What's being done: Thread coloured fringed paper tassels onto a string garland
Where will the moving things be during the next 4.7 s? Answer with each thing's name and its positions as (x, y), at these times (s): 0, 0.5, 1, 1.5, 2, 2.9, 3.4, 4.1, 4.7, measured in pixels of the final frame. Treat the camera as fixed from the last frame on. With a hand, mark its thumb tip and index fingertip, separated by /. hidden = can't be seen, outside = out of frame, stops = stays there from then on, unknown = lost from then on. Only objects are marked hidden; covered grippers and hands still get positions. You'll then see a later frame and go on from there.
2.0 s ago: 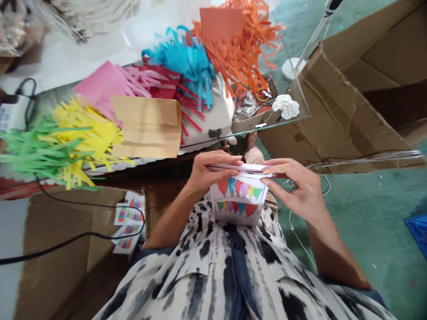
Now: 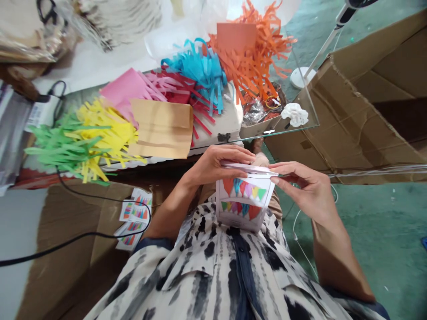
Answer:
left hand: (250, 180)/(257, 167) (254, 176)/(251, 172) (263, 173)/(261, 174) (265, 176)/(261, 171) (258, 173)/(259, 169) (261, 172)/(263, 172) (262, 171)/(266, 171) (261, 178)/(269, 175) (244, 177)/(248, 160)
right hand: (272, 180)/(270, 174) (262, 180)/(265, 160) (263, 182)/(262, 160) (265, 183)/(262, 167) (265, 180)/(273, 156) (265, 180)/(264, 168) (265, 181)/(264, 169) (264, 182)/(261, 170) (273, 184)/(272, 169)

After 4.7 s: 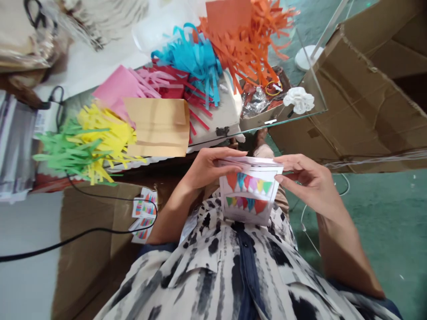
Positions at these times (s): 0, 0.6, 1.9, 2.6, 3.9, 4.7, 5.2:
printed tassel garland packet: (248, 191) (252, 198) (215, 99) (195, 113) (195, 113) (232, 97) (249, 94)
brown paper envelope: (158, 127) (158, 127) (167, 125) (162, 105) (170, 109) stops
left hand: (244, 172)/(248, 154) (237, 186)/(246, 174) (128, 101)/(126, 105) (109, 49)/(147, 75) (125, 50)/(146, 83) unknown
right hand: (276, 179)/(275, 162) (272, 187)/(266, 174) (197, 39)/(195, 31) (148, 71)/(146, 60) (157, 70)/(157, 70) (240, 66)/(258, 47) (276, 30)/outside

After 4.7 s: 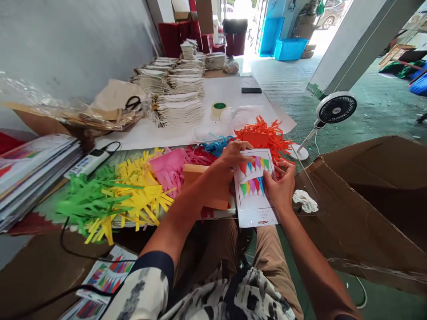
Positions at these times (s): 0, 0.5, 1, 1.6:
printed tassel garland packet: (255, 187) (284, 211) (278, 319) (284, 316)
right hand: (265, 172)/(277, 165) (309, 196)/(347, 190) (309, 309)/(356, 305) outside

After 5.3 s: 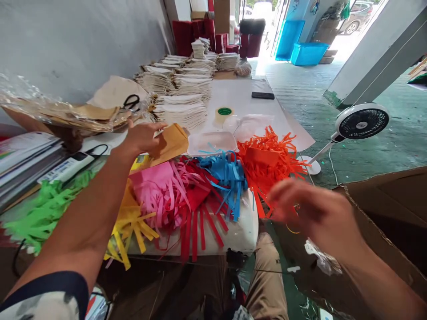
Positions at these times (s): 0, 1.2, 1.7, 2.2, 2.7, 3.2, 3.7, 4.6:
orange fringed paper sheet: (264, 160) (264, 171) (311, 143) outside hidden hidden (267, 264) (260, 247)
left hand: (160, 137)/(165, 126) (251, 154)/(250, 157) (247, 157)/(246, 160) (313, 172)/(318, 170) unknown
right hand: (271, 215)/(276, 218) (269, 155)/(267, 157) (343, 123)/(306, 129) outside unknown

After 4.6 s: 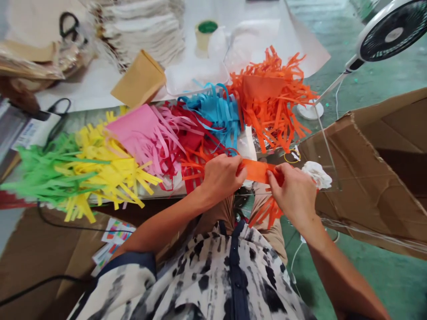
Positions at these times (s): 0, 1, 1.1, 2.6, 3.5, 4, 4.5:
orange fringed paper sheet: (257, 172) (263, 171) (258, 170) (259, 170) (260, 168) (277, 175) (250, 166)
left hand: (241, 166)/(237, 169) (249, 181)/(257, 182) (237, 180)/(246, 185) (245, 170)/(241, 171) (245, 161)/(237, 164) (256, 169)/(257, 173) (221, 158)/(224, 166)
right hand: (269, 173)/(274, 175) (268, 194)/(260, 180) (269, 191)/(262, 181) (273, 175)/(275, 179) (277, 168)/(281, 172) (301, 191)/(290, 185) (272, 183)/(263, 178)

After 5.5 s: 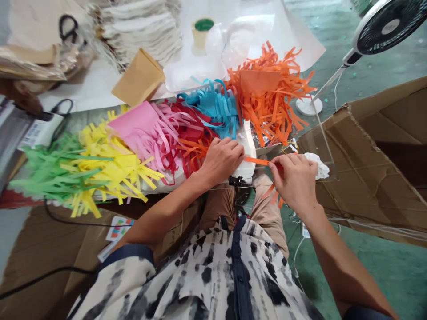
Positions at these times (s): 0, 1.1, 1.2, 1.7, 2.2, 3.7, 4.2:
orange fringed paper sheet: (258, 161) (265, 162) (266, 162) (261, 160) (261, 160) (237, 205) (217, 189)
left hand: (244, 155)/(239, 156) (253, 162)/(252, 162) (258, 162)/(253, 163) (251, 156)/(246, 157) (247, 154)/(252, 151) (247, 208)/(245, 195) (226, 163)/(224, 158)
right hand: (271, 163)/(273, 166) (275, 167)/(275, 169) (271, 166)/(274, 168) (271, 159)/(272, 162) (272, 159)/(273, 160) (256, 184)/(250, 180) (224, 146)/(231, 152)

